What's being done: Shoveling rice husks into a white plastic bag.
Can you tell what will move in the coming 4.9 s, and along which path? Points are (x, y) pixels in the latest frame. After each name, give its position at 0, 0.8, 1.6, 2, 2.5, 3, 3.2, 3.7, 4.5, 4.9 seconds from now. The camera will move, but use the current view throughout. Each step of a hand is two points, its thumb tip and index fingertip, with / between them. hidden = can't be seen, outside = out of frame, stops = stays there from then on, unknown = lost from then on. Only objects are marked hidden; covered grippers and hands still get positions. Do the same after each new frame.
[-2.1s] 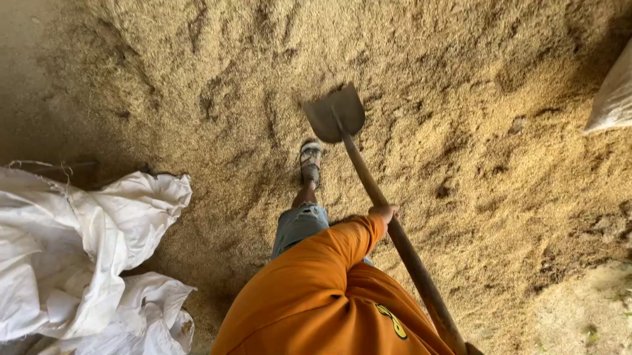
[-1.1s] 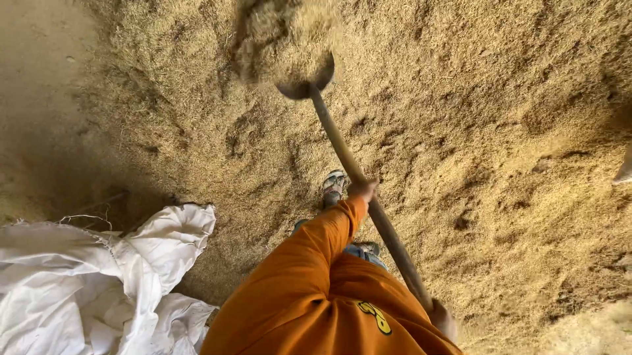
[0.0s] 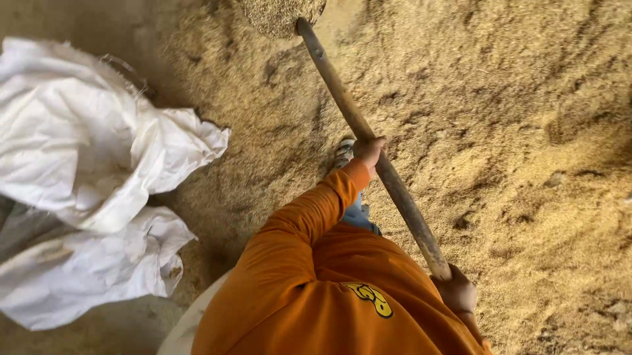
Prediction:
metal shovel with wooden handle: (354, 118) (190, 184) (131, 183) (157, 192) (288, 186) (323, 208) (312, 204) (300, 201) (298, 214) (320, 160)
left hand: (384, 137)/(380, 142) (207, 186)/(216, 193) (158, 172)/(168, 175) (194, 193)/(202, 201) (313, 206)/(312, 208) (339, 229)/(335, 231) (326, 230)/(322, 232) (315, 229)/(309, 233) (313, 244)/(304, 252) (332, 181)/(323, 185)
right hand: (431, 275)/(440, 269) (382, 248)/(386, 232) (295, 275)/(302, 270) (336, 300)/(345, 281) (345, 348)/(355, 334) (330, 342)/(339, 341) (309, 340)/(323, 332) (290, 342)/(302, 333) outside/(288, 354) (297, 286)/(309, 283)

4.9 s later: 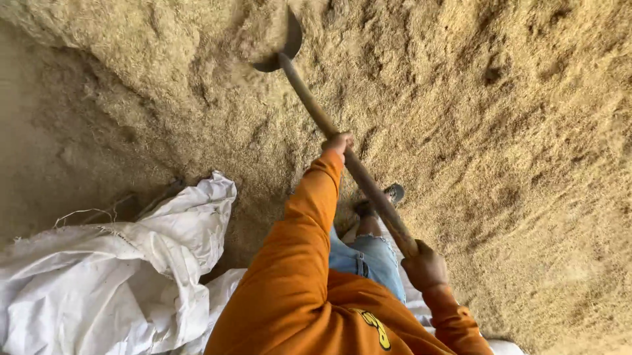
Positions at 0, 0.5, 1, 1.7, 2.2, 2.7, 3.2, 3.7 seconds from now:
metal shovel with wooden handle: (328, 128) (313, 112) (292, 49) (249, 92) (167, 191) (171, 276) (163, 236) (163, 273)
left hand: (355, 134)/(350, 143) (337, 122)/(330, 130) (319, 57)/(314, 63) (309, 99)/(307, 105) (232, 167)/(232, 172) (206, 234)/(212, 233) (188, 204)/(197, 205) (188, 239)/(205, 233)
right hand: (408, 260)/(415, 247) (381, 244)/(386, 233) (377, 176)/(381, 163) (422, 190)/(424, 166) (396, 185)/(390, 161) (372, 198)/(352, 177) (365, 216)/(365, 213) (370, 212)/(355, 197)

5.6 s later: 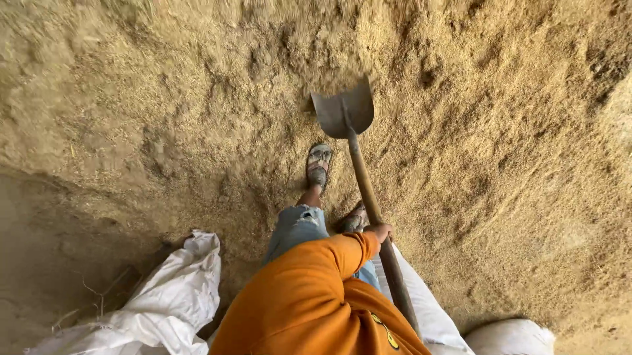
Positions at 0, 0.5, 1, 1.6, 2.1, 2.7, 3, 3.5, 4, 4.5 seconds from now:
metal shovel with wooden handle: (369, 200) (358, 112) (364, 123) (364, 64) (345, 37) (307, 47) (278, 85) (214, 200) (197, 292) (175, 299)
left hand: (395, 223)/(392, 228) (379, 137)/(376, 143) (384, 144)/(379, 148) (378, 89)/(372, 93) (367, 59)/(359, 63) (353, 74)/(349, 78) (340, 94)/(341, 100) (265, 199)/(270, 196) (215, 268)/(226, 261) (184, 275)/(208, 259)

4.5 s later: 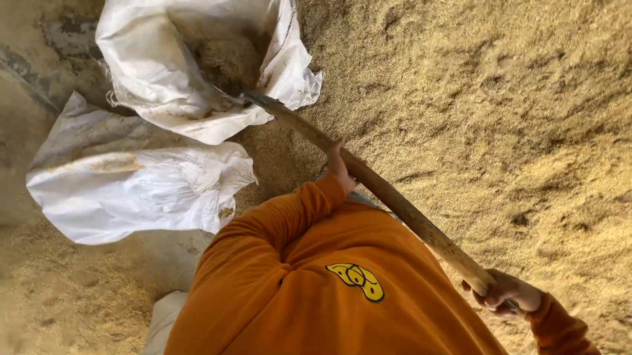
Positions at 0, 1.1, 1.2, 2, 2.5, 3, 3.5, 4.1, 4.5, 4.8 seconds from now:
metal shovel with wooden handle: (316, 136) (392, 137) (411, 128) (439, 228) (464, 182) (464, 189) (517, 160) (497, 141) (519, 120) (505, 92)
left hand: (347, 141)/(353, 156) (411, 148)/(413, 162) (431, 150)/(431, 162) (441, 262)/(437, 261) (456, 209)/(451, 210) (456, 219)/(449, 216) (509, 190)/(507, 183) (510, 178)/(502, 176) (525, 153)/(518, 154) (536, 130)/(528, 129)
right hand: (491, 303)/(469, 290) (480, 312)/(483, 293) (467, 320)/(467, 304) unknown

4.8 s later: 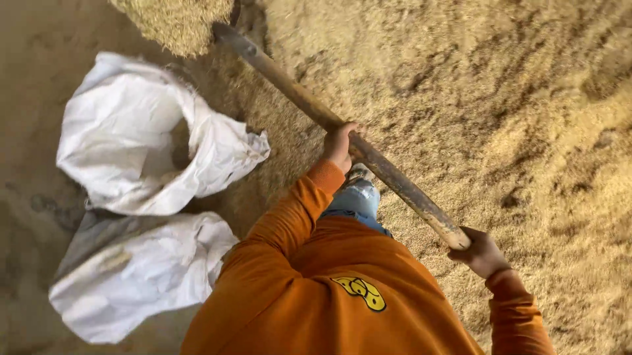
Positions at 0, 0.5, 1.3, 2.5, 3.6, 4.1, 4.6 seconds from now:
metal shovel with wooden handle: (311, 106) (238, 150) (214, 131) (201, 137) (335, 90) (379, 169) (379, 148)
left hand: (352, 123)/(351, 124) (289, 142)/(291, 147) (234, 129)/(239, 137) (230, 125)/(237, 127) (362, 105)/(361, 112) (404, 173)/(401, 181) (401, 166)/(397, 172)
right hand: (449, 253)/(450, 239) (442, 201)/(434, 184) (420, 247)/(424, 247) (395, 170)/(410, 164) (451, 270)/(458, 267) unknown

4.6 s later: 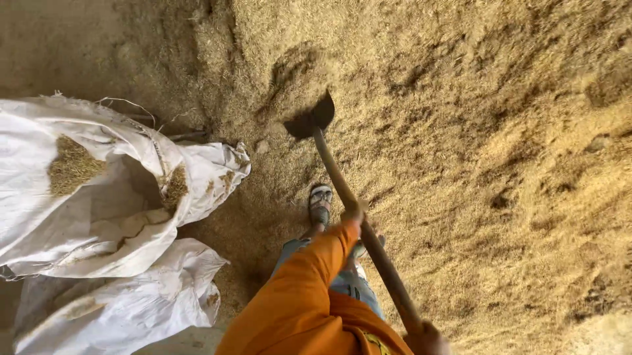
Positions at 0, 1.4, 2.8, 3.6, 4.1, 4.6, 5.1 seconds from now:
metal shovel with wooden handle: (344, 190) (299, 165) (89, 265) (105, 277) (215, 197) (335, 196) (336, 175)
left hand: (369, 205)/(366, 213) (344, 180)/(343, 182) (131, 233)/(134, 233) (132, 257)/(141, 259) (245, 206)/(251, 204) (354, 213)/(350, 218) (354, 194)/(346, 198)
right hand: (412, 335)/(420, 324) (446, 280)/(449, 261) (311, 287)/(312, 275) (358, 340)/(358, 296) outside/(390, 350) outside (357, 333)/(360, 324)

